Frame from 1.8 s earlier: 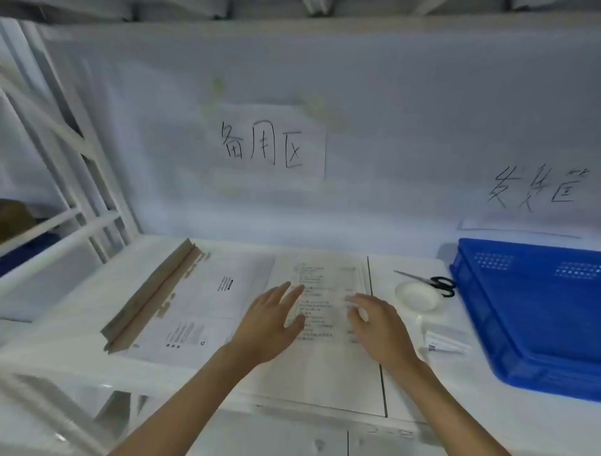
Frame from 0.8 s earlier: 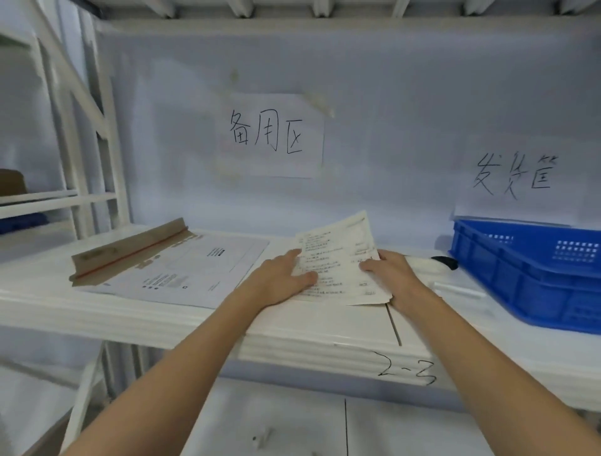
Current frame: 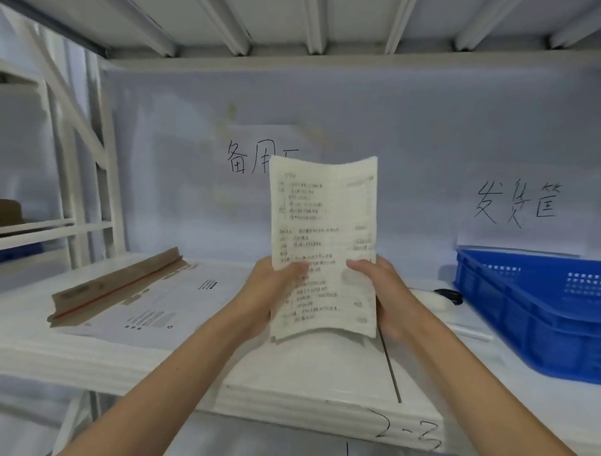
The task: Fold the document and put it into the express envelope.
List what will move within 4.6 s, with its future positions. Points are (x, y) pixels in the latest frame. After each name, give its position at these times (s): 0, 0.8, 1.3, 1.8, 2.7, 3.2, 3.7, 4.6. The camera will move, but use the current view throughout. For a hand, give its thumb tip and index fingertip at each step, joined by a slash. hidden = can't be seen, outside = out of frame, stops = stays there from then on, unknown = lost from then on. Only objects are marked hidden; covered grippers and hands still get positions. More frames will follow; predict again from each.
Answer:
handwritten paper document: (324, 246) (317, 247) (341, 257) (380, 248) (354, 249) (309, 278) (335, 289) (348, 266)
white express envelope with brown flap: (155, 303) (155, 303) (155, 303) (201, 293) (244, 352) (246, 354) (253, 358) (259, 372)
left hand: (306, 265)/(313, 257) (310, 287)/(312, 279) (303, 270)/(316, 280) (258, 297)/(257, 310) (296, 322)/(273, 311) (298, 329)/(275, 302) (286, 314)/(299, 305) (301, 315)/(301, 307)
right hand: (344, 261)/(333, 250) (338, 283)/(326, 279) (364, 267)/(357, 259) (402, 257)/(398, 243) (375, 263)/(367, 250) (336, 292)/(325, 281) (353, 301)/(345, 282) (366, 277)/(353, 264)

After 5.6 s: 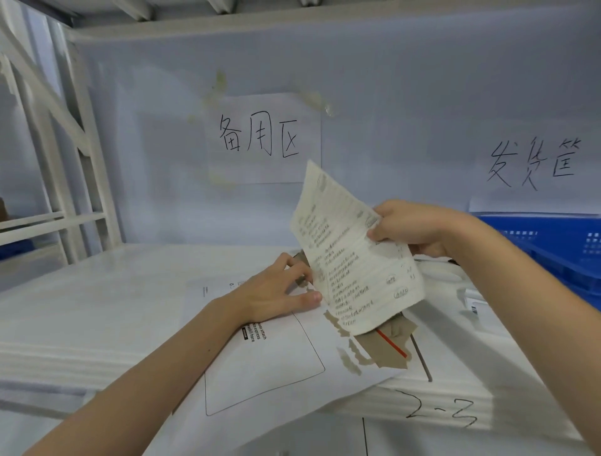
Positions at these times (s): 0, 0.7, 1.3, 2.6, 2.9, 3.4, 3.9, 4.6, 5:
handwritten paper document: (352, 259) (355, 300) (350, 303) hidden hidden hidden hidden hidden hidden
white express envelope with brown flap: (274, 357) (275, 358) (276, 355) (270, 366) (269, 366) (270, 358) (320, 347) (326, 338) (321, 340)
left hand: (321, 297)/(311, 286) (320, 294)/(312, 285) (315, 293)/(309, 285) (296, 289)/(307, 289) (292, 290)/(307, 290) (300, 304)/(314, 285) (315, 292)/(300, 247) (307, 299)/(312, 272) (317, 303)/(320, 292)
right hand: (370, 236)/(358, 239) (345, 274)/(338, 267) (333, 289)/(324, 284) (319, 304)/(316, 303) (320, 304)/(315, 304) (354, 269)/(355, 279) (414, 287)/(400, 288) (386, 292)/(378, 300) (316, 299)/(325, 308)

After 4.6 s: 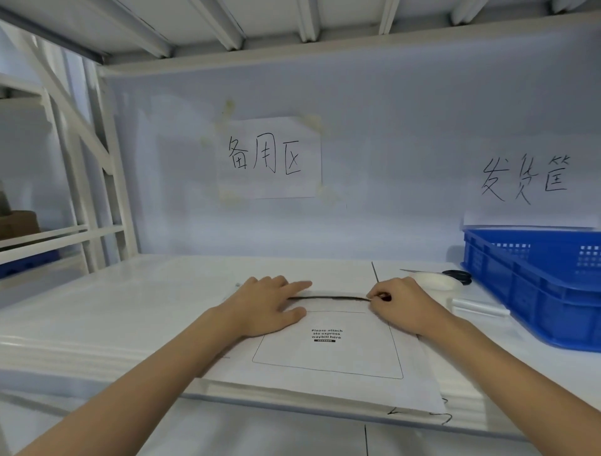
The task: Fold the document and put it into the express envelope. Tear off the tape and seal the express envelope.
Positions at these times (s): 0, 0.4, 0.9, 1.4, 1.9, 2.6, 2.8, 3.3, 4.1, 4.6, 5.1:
white tape roll: (435, 283) (435, 283) (435, 283) (417, 286) (340, 236) (293, 273) stops
left hand: (303, 305)/(309, 280) (312, 309)/(316, 300) (276, 311)/(279, 295) (283, 311)/(280, 292) (276, 310)/(276, 281) (293, 278)/(288, 255) (281, 273)/(285, 265) (273, 264)/(279, 268) (283, 270)/(282, 277) (284, 268)/(276, 280) (283, 270)/(277, 284)
right hand: (377, 300)/(370, 308) (311, 305)/(320, 314) (361, 300)/(377, 322) (420, 286)/(419, 288) (346, 245)/(350, 244) (304, 283)/(302, 283) (301, 277)/(298, 281) (301, 280)/(299, 273) (293, 276)/(289, 273) (302, 270)/(302, 272) (303, 277)/(303, 278)

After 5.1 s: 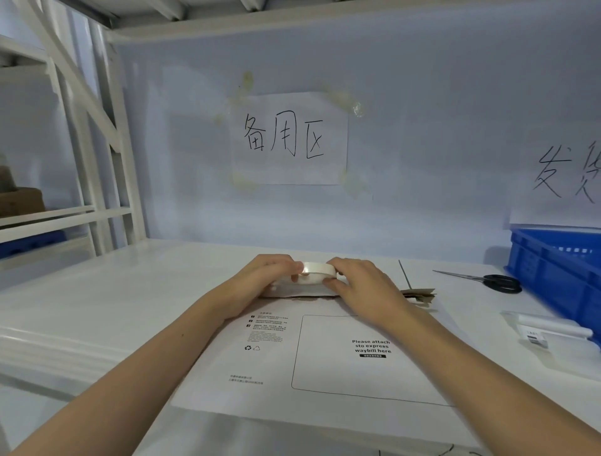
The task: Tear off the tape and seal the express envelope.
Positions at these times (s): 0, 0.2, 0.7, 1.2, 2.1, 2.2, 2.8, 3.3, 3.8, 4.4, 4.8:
white tape roll: (314, 273) (316, 267) (301, 276) (299, 273) (291, 255) (290, 254) (290, 252) (303, 259) (312, 258) (305, 257) (302, 257)
left hand: (304, 268)/(296, 283) (305, 262)/(299, 282) (295, 262)/(296, 278) (301, 260)/(293, 274) (276, 228)/(284, 257) (274, 227)/(280, 259) (262, 225)/(284, 257) (283, 235)/(307, 247) (300, 256)/(305, 255) (280, 232)/(292, 252) (280, 241)/(279, 258)
right hand: (326, 276)/(325, 276) (332, 261)/(332, 263) (323, 272)/(324, 273) (311, 268)/(313, 261) (316, 261)/(315, 264) (318, 258)/(313, 266) (323, 251)/(320, 240) (327, 271)/(319, 264) (333, 272)/(324, 266) (322, 273)/(320, 260) (325, 255)/(318, 235)

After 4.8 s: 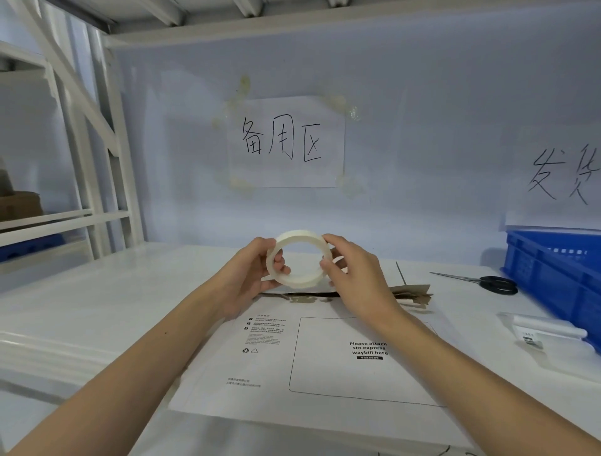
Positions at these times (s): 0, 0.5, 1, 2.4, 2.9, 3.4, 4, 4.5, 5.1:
white tape roll: (300, 260) (307, 267) (304, 277) (318, 274) (303, 281) (309, 278) (307, 277) (302, 285) (311, 275)
left hand: (278, 243)/(277, 260) (288, 274)/(293, 278) (287, 283)/(302, 283) (300, 289)/(313, 282) (292, 286)/(302, 287) (292, 282)/(309, 283) (290, 284)/(296, 286) (287, 286)/(286, 291) (294, 284)/(304, 285)
right hand: (323, 258)/(316, 238) (337, 270)/(311, 241) (317, 269)/(310, 256) (339, 261)/(330, 257) (314, 270)/(304, 260) (327, 263)/(326, 266) (324, 262)/(320, 262) (319, 285)/(303, 270) (331, 264)/(336, 273)

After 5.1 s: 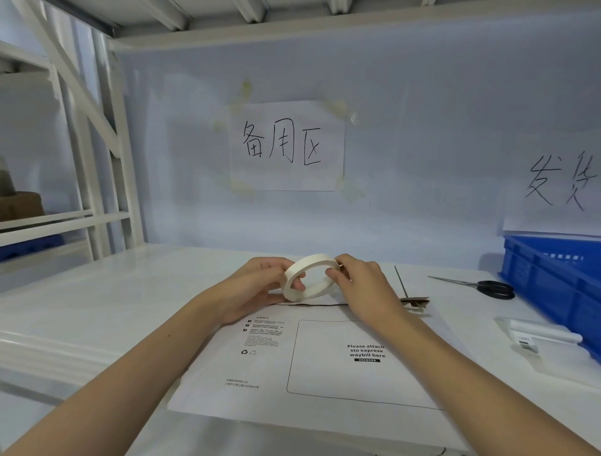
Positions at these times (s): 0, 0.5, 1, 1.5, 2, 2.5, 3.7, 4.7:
white tape roll: (310, 277) (307, 273) (297, 289) (307, 280) (305, 286) (300, 290) (305, 281) (295, 268)
left hand: (293, 286)/(303, 287) (288, 280)/(291, 285) (292, 281)/(290, 289) (285, 280)/(290, 283) (286, 286)/(294, 287) (290, 285)/(289, 292) (300, 263)/(290, 286) (278, 232)/(282, 254)
right hand: (330, 267)/(334, 276) (325, 258)/(327, 257) (309, 281)/(304, 274) (315, 273)/(334, 281) (315, 272)/(330, 276) (338, 303)/(323, 291) (329, 264)/(329, 268) (313, 264)/(316, 277)

